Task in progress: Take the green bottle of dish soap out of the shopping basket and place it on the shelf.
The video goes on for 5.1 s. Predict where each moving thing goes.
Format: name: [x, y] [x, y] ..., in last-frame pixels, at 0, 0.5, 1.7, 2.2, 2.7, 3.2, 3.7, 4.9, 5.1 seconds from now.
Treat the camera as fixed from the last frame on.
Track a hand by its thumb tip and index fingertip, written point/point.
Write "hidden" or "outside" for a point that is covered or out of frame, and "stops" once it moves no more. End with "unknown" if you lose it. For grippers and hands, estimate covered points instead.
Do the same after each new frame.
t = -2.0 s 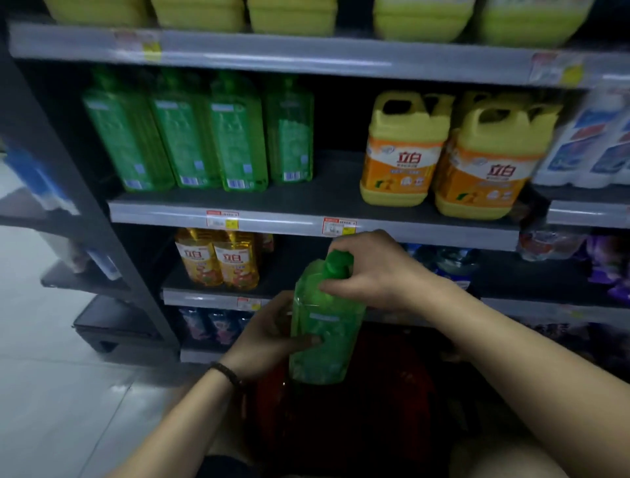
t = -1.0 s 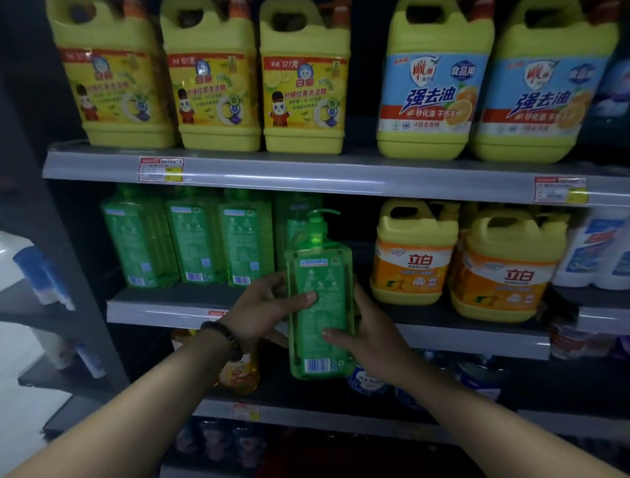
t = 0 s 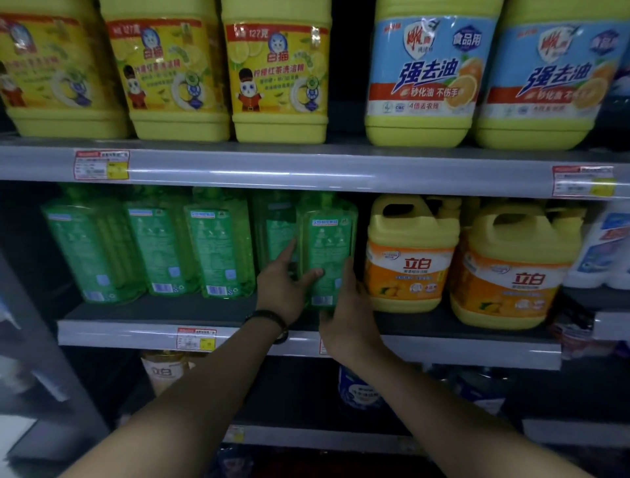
green dish soap pump bottle: [326, 248] [340, 245] stops
green dish soap pump bottle: hidden hidden outside outside outside outside [276, 404] [279, 252] [279, 252]
left hand: [320, 270]/[293, 239] [298, 289]/[303, 284] outside outside outside outside/[276, 475] [275, 354]/[258, 331] [266, 263]/[248, 245] [258, 277]/[248, 256]
right hand: [326, 313]/[353, 256] [332, 323]/[328, 297] outside outside outside outside/[299, 475] [280, 422]/[308, 323] [308, 274]/[313, 232] [316, 276]/[316, 250]

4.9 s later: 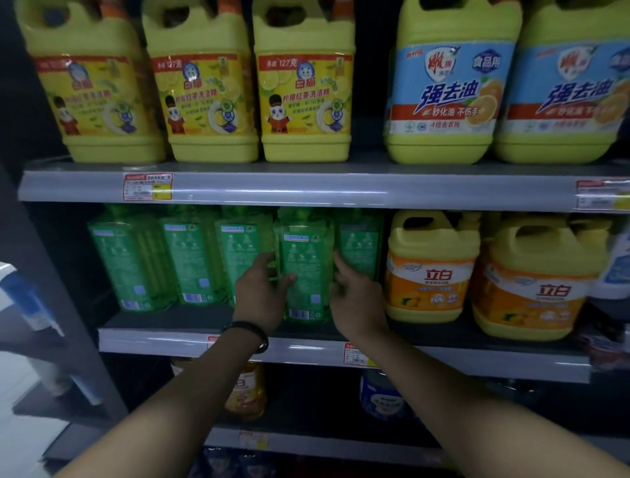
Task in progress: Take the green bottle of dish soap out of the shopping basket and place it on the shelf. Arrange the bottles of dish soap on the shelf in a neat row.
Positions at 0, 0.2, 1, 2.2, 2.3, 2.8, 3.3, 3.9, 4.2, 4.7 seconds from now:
green dish soap pump bottle: [305, 264] [305, 266] [310, 285] stops
yellow jug with blue label: [450, 79] [450, 79] [451, 75] [458, 80] [457, 82] [454, 79] [463, 74] stops
yellow jug with blue label: [566, 81] [566, 81] [566, 81] [566, 81] [566, 81] [566, 81] [566, 81] [567, 82] [572, 81] [627, 62]
left hand: [292, 275]/[274, 257] [285, 288]/[274, 268] [435, 95]/[409, 82] [395, 94]/[407, 97] [428, 97]/[415, 95] [436, 120]/[410, 91] [437, 110]/[418, 85] [492, 127]/[504, 68] [488, 131]/[487, 76] [486, 139]/[482, 85]
right hand: [332, 284]/[336, 244] [340, 287]/[339, 262] [493, 107]/[513, 86] [452, 129]/[510, 76] [464, 128]/[516, 72] [483, 126]/[515, 80] [484, 126]/[501, 87] [582, 98]/[623, 84] [562, 111]/[594, 88] [599, 91]/outside

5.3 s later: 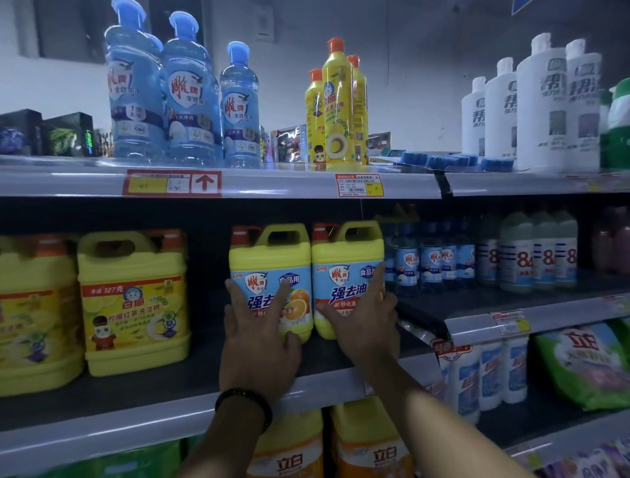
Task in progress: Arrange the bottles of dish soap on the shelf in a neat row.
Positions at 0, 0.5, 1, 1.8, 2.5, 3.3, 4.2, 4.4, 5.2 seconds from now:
yellow jug with cartoon cat label: [37, 315] [37, 315] [37, 315] [37, 315] [37, 315] [37, 315] [22, 311] [12, 316] [8, 318]
left hand: [294, 331]/[284, 277] [298, 336]/[285, 278] [126, 334]/[120, 309] [118, 358]/[98, 309] [113, 355]/[82, 321] [113, 356]/[89, 322] outside outside outside
right hand: [318, 303]/[386, 263] [329, 301]/[387, 267] [229, 323]/[230, 313] [148, 324]/[154, 306] [153, 334]/[175, 291] [145, 347]/[164, 287] outside/[50, 309] outside/[32, 324] [13, 395]/outside

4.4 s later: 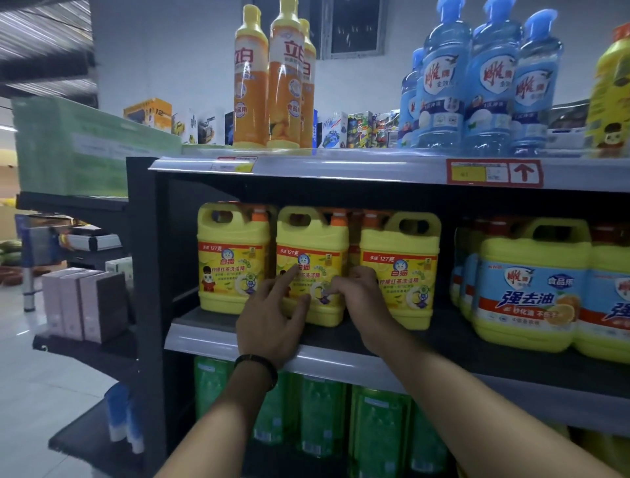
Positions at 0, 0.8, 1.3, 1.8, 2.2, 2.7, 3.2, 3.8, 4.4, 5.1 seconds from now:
yellow jug with cartoon cat label: [399, 270] [399, 270] [399, 270] [399, 270] [399, 270] [399, 270] [399, 270] [399, 270] [398, 269] [383, 269]
yellow jug with cartoon cat label: [234, 258] [234, 258] [234, 258] [234, 256] [235, 259] [238, 262] [220, 253] [246, 252] stops
left hand: [306, 292]/[295, 263] [293, 297]/[273, 282] [280, 301]/[284, 282] [254, 292]/[242, 281] [243, 279]/[208, 251] [248, 282]/[212, 266] [241, 271]/[201, 269] [269, 284]/[250, 268] [311, 282]/[272, 260] [314, 278]/[263, 259]
right hand: [324, 291]/[336, 276] [333, 325]/[318, 277] [301, 317]/[310, 293] [301, 315]/[314, 291] [299, 315]/[312, 289] [299, 316]/[316, 284] [300, 317]/[318, 290] [303, 317]/[320, 297] [392, 287]/[434, 268] [372, 294]/[418, 271]

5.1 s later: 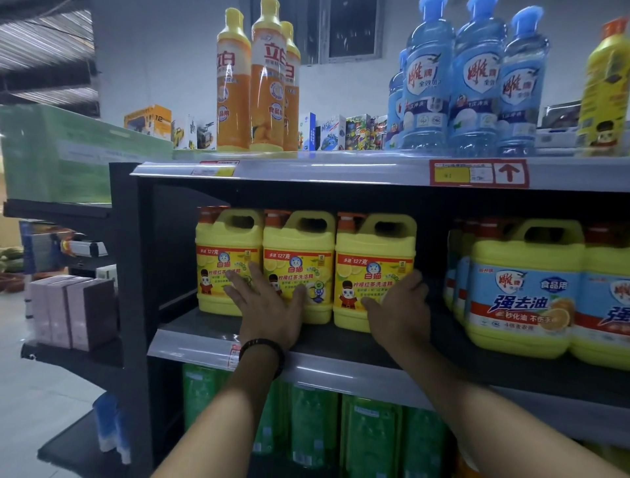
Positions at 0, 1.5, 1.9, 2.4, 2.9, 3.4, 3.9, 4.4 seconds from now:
yellow jug with cartoon cat label: [374, 273] [349, 254] stops
left hand: [302, 284]/[250, 265] outside outside outside outside outside outside outside/[607, 471]
right hand: [362, 300]/[408, 275] outside outside outside outside outside outside outside

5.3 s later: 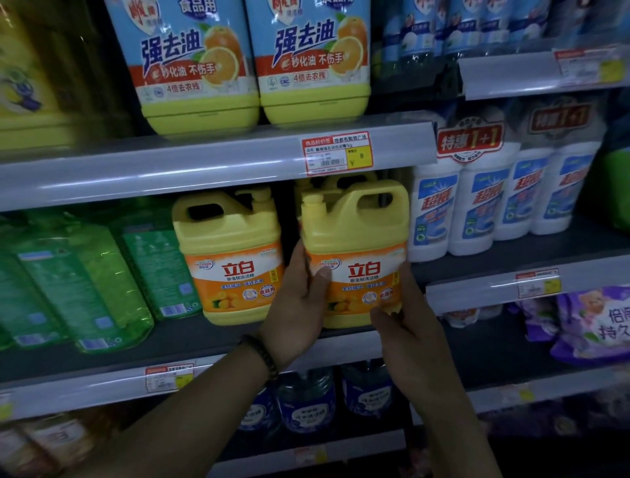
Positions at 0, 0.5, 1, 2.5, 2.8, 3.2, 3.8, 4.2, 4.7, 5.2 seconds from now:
yellow jug with orange label: [231, 256] [231, 256] [232, 257] [256, 267] [262, 267] [271, 267] [285, 269] [285, 269] hidden hidden
left hand: [327, 267]/[320, 231] [221, 282]/[210, 277] [212, 272]/[210, 252] [205, 262]/[217, 256] [207, 283]/[210, 251] [219, 314]/[210, 258] outside outside outside outside
right hand: [375, 304]/[402, 257] [283, 325]/[282, 296] [234, 320]/[261, 267] [255, 323]/[290, 267] [275, 316]/[300, 263] [264, 327]/[296, 264] outside/[47, 334] outside outside outside

